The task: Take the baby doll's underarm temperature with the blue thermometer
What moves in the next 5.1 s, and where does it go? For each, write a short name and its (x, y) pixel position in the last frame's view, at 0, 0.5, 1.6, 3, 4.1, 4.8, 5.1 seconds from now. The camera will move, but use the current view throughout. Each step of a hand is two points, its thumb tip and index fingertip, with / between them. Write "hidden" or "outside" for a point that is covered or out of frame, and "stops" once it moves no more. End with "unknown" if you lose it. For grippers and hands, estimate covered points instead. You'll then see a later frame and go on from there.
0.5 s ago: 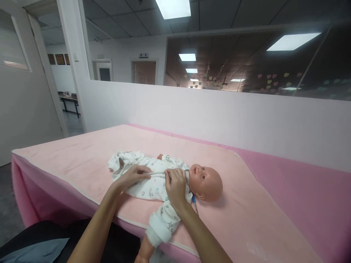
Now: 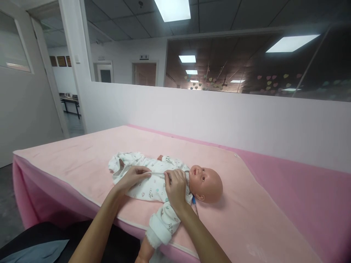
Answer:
blue-tipped thermometer: (196, 206) (196, 206) (209, 202) hidden hidden hidden hidden
left hand: (151, 174)/(152, 173) (152, 166)/(154, 164) (175, 158)/(175, 164) (176, 155)/(175, 157) (180, 162)/(171, 168) stops
right hand: (166, 173)/(165, 176) (170, 175)/(164, 172) (228, 215)/(228, 209) (183, 176)/(181, 179) (220, 169)/(216, 168) (218, 168)/(212, 169) (215, 169)/(209, 170)

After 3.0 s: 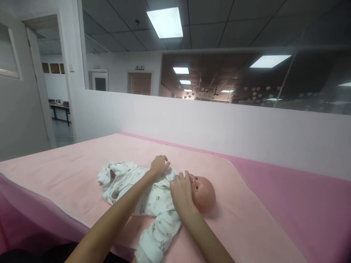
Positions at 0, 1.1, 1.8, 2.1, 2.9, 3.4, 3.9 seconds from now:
left hand: (169, 164)/(169, 165) (173, 171)/(165, 177) stops
right hand: (176, 186)/(174, 189) (213, 177)/(209, 176) (211, 176)/(205, 177) (208, 177)/(202, 179) stops

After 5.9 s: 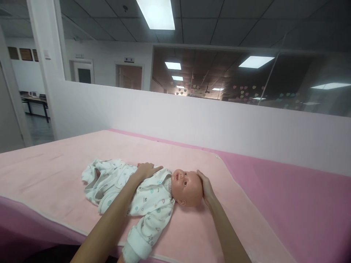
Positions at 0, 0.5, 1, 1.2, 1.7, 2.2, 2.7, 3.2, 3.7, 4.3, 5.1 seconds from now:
left hand: (163, 167)/(154, 173) (163, 166)/(154, 172) (163, 167)/(154, 173) (163, 167)/(154, 172) (163, 167)/(154, 172) (163, 167)/(154, 172) (163, 167)/(154, 172) (163, 167)/(154, 173) (163, 167)/(154, 173) (163, 167)/(154, 173) (162, 166)/(162, 163)

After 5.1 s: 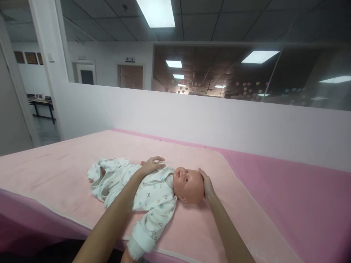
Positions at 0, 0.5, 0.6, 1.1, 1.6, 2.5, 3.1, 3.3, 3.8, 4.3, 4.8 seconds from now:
blue-tipped thermometer: hidden hidden hidden hidden (170, 166) (161, 157) (162, 156) (161, 154) (191, 209) (191, 211) (193, 214)
left hand: (164, 164)/(164, 162) (161, 168)/(164, 165) (160, 166)/(163, 163) (160, 161)/(160, 156) (159, 162)/(162, 155) (152, 153)/(156, 153) (153, 154)/(155, 152) (155, 155)/(157, 152) (165, 174)/(169, 169) (163, 176)/(169, 172) (160, 168)/(166, 163)
right hand: (197, 169)/(191, 172) (197, 169)/(194, 173) (198, 169)/(196, 171) (167, 170)/(165, 171) (178, 161)/(181, 167) (173, 160)/(173, 163) (175, 160)/(174, 162) (175, 154)/(174, 155) (208, 212)/(207, 210) (205, 215)/(199, 215) (162, 181)/(154, 176)

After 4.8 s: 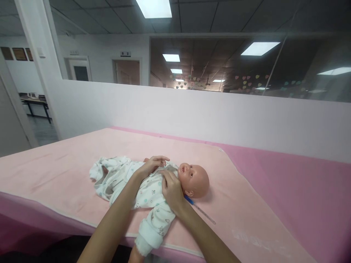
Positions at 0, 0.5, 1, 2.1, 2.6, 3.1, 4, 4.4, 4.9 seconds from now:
left hand: (164, 165)/(169, 159) (167, 172)/(171, 165) (166, 171)/(170, 169) (165, 172)/(171, 165) (164, 173)/(168, 168) (165, 172)/(166, 170) (166, 170)/(168, 168) (164, 170)/(169, 165) (165, 171)/(168, 164)
right hand: (166, 178)/(158, 173) (170, 175)/(164, 171) (169, 176)/(163, 171) (170, 177)/(164, 173) (168, 177)/(164, 173) (168, 177)/(163, 173) (168, 176)/(165, 171) (170, 176)/(166, 171) (170, 179)/(161, 171)

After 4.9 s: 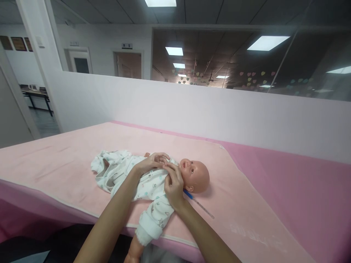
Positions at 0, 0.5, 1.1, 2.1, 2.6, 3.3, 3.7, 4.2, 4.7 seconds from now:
left hand: (166, 166)/(169, 159) (167, 156)/(168, 154) (154, 170)/(159, 163) (152, 170)/(157, 154) (151, 170)/(157, 157) stops
right hand: (170, 174)/(162, 166) (153, 173)/(152, 171) (157, 169)/(154, 170) (157, 169)/(155, 169) (154, 172)/(154, 169) (153, 172)/(153, 172) stops

